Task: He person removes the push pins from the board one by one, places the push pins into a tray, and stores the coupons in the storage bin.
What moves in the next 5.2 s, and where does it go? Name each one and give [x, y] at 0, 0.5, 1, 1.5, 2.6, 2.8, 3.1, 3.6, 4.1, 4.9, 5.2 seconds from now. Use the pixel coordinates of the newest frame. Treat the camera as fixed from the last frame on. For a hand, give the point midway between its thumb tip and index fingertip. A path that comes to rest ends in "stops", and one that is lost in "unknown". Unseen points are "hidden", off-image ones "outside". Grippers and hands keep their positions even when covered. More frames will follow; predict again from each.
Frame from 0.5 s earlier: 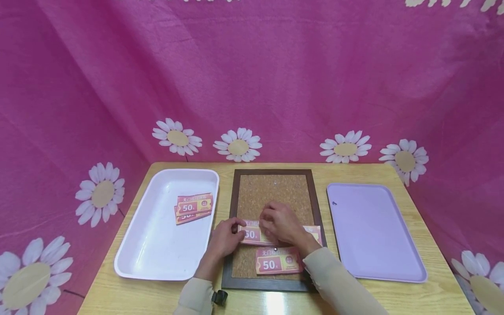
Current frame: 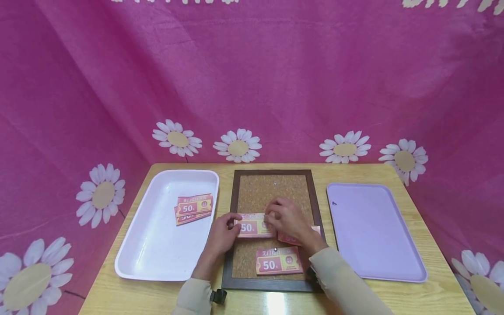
pink 50 coupon: [255, 226] [252, 218] [240, 211] [234, 207] [211, 208] [203, 211] [197, 213] [190, 215] [186, 210] [187, 200] [191, 203]
left hand: [245, 218] [241, 212] [230, 207] [223, 204] [199, 208] [190, 210] [184, 213] [177, 216] [175, 210] [177, 200] [179, 202]
right hand: [268, 214] [275, 211] [284, 208] [294, 205] [321, 209] [327, 211] [330, 213] [335, 216] [337, 216] stops

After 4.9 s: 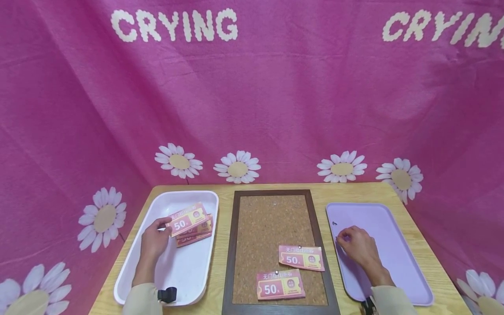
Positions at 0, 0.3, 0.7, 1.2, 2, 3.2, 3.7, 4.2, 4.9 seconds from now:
pink 50 coupon: [187, 220] [191, 222] [192, 225] [194, 229] [193, 235] stops
left hand: [177, 220] [179, 221] [182, 225] [185, 228] [186, 221] [213, 214] [228, 220] [239, 224] [252, 228]
right hand: [339, 235] [339, 236] [340, 237] [341, 239] [340, 231] [324, 228] [321, 230] [317, 233] [311, 238]

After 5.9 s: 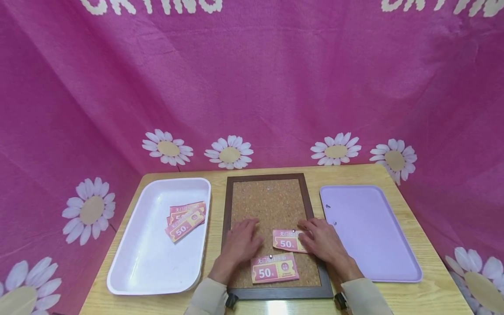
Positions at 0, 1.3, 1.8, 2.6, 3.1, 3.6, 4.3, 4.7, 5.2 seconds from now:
left hand: [263, 225] [280, 230] stops

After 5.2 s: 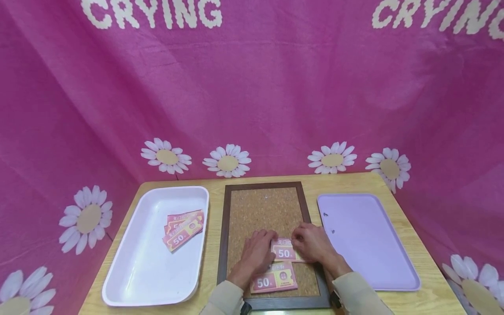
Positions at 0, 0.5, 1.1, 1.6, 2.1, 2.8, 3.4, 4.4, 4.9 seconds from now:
pink 50 coupon: [291, 250] [291, 250] [290, 247] [286, 244] [278, 238] [257, 226] [244, 219] [216, 210] [196, 211]
left hand: [279, 242] [277, 244] [276, 239] [270, 234] [262, 229] [242, 221] [229, 216] [201, 209] [181, 211]
right hand: [294, 237] [295, 235] [297, 233] [298, 231] [301, 231] [309, 230] [315, 230] [323, 232] [328, 233]

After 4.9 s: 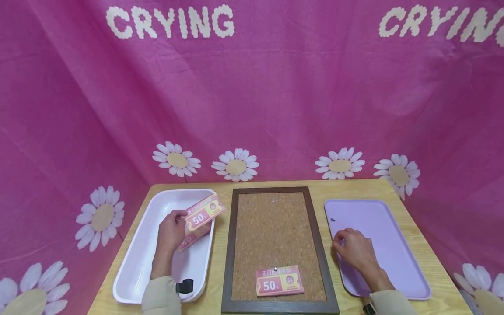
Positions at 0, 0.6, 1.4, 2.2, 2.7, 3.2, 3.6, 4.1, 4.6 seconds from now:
pink 50 coupon: [204, 213] [197, 217] [197, 223] stops
left hand: [190, 212] [184, 218] [187, 228] [187, 231] [186, 227] [194, 221] [201, 223] [208, 224] [214, 229]
right hand: [335, 238] [337, 239] [341, 242] [344, 244] [342, 242] [338, 236] [335, 236] [328, 237] [319, 241]

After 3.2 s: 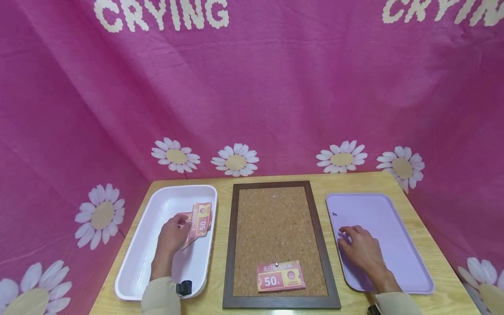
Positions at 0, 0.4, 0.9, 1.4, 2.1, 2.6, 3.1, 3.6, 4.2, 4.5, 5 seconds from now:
left hand: [194, 218] [201, 219] [208, 221] [214, 225] [226, 231] [231, 234] [237, 237] [243, 241] [252, 250] [257, 254] [262, 260]
right hand: [339, 231] [336, 231] [329, 233] [320, 236] [310, 241] [305, 243] [300, 246] [296, 249] [289, 255] [286, 256] [281, 258]

